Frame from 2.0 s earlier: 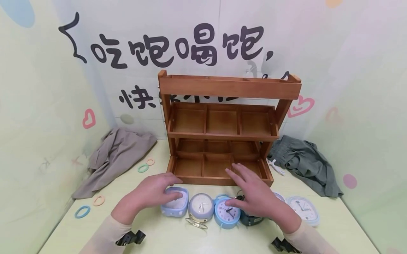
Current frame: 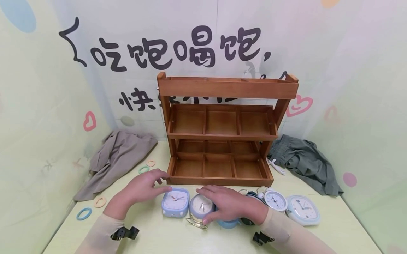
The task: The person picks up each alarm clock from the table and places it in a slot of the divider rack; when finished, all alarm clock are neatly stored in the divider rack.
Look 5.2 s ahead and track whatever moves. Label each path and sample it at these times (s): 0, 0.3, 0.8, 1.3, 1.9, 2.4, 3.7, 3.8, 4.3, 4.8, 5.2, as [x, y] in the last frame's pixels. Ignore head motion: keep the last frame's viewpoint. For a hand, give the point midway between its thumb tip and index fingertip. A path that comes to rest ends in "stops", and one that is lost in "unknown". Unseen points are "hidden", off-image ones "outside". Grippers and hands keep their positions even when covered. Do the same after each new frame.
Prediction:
round lavender alarm clock with gold stand: [202, 207] [202, 207] [202, 207] [201, 208] [194, 162] stops
left hand: [170, 184] [167, 174] [171, 175] stops
right hand: [199, 207] [199, 207] [198, 209] [199, 211] [191, 164] [186, 164] [185, 175] [181, 187] [175, 206] [174, 206] [179, 196]

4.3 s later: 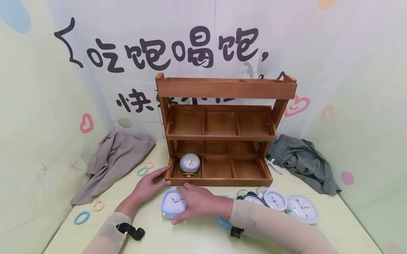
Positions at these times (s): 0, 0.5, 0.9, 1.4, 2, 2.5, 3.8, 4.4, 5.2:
square periwinkle alarm clock: [174, 203] [175, 204] [179, 197] [211, 159] [215, 165] [215, 167] [219, 167] stops
right hand: [175, 208] [173, 208] [179, 197] [210, 160] [216, 165] [215, 168] [220, 163] [223, 194] [221, 216]

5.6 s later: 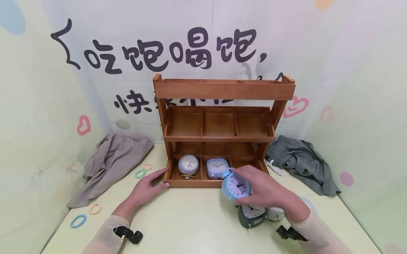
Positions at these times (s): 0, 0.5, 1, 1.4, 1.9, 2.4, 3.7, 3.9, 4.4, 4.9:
light blue twin-bell alarm clock: [236, 186] [248, 165] [245, 165] stops
dark teal triangular alarm clock: [252, 213] [252, 213] [252, 213] [252, 213] [252, 213] [252, 213] [249, 211] [247, 213] [231, 184] [201, 136]
right hand: [233, 187] [246, 167] [243, 167] [243, 167] [244, 168] [245, 169] [246, 215] [243, 215] [227, 187] [197, 137]

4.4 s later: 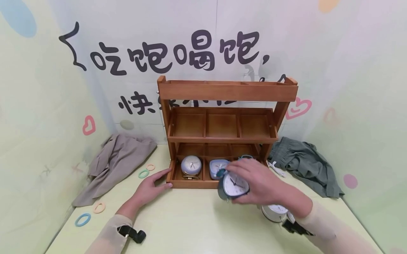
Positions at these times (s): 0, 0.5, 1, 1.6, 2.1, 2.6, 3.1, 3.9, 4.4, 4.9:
dark teal triangular alarm clock: [233, 185] [204, 137] [191, 119] [187, 122] [185, 122] [186, 123] [186, 124] [190, 124] stops
right hand: [229, 187] [200, 138] [189, 119] [185, 121] [184, 121] [185, 121] [186, 122] [204, 127] [247, 158] [262, 187]

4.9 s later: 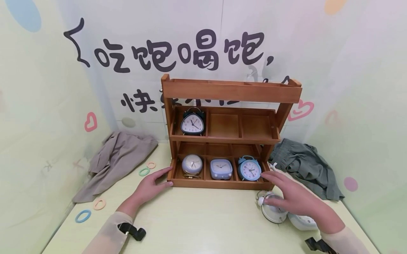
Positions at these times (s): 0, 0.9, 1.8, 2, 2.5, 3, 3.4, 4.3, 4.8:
white twin-bell alarm clock: [274, 208] [274, 208] [268, 210] [263, 205] [240, 149] [228, 122] [224, 122] [221, 124] [221, 125]
right hand: [263, 188] [273, 209] [265, 212] [260, 205] [236, 151] [225, 119] [221, 119] [218, 122] [220, 124]

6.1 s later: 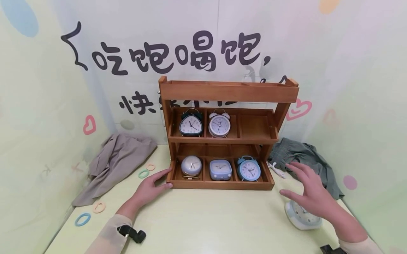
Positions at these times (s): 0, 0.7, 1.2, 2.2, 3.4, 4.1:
pale mint rounded square alarm clock: [303, 214] [303, 214] [300, 214] [292, 207] [253, 121] hidden
right hand: [286, 179] [295, 209] [296, 216] [289, 210] [253, 121] unknown

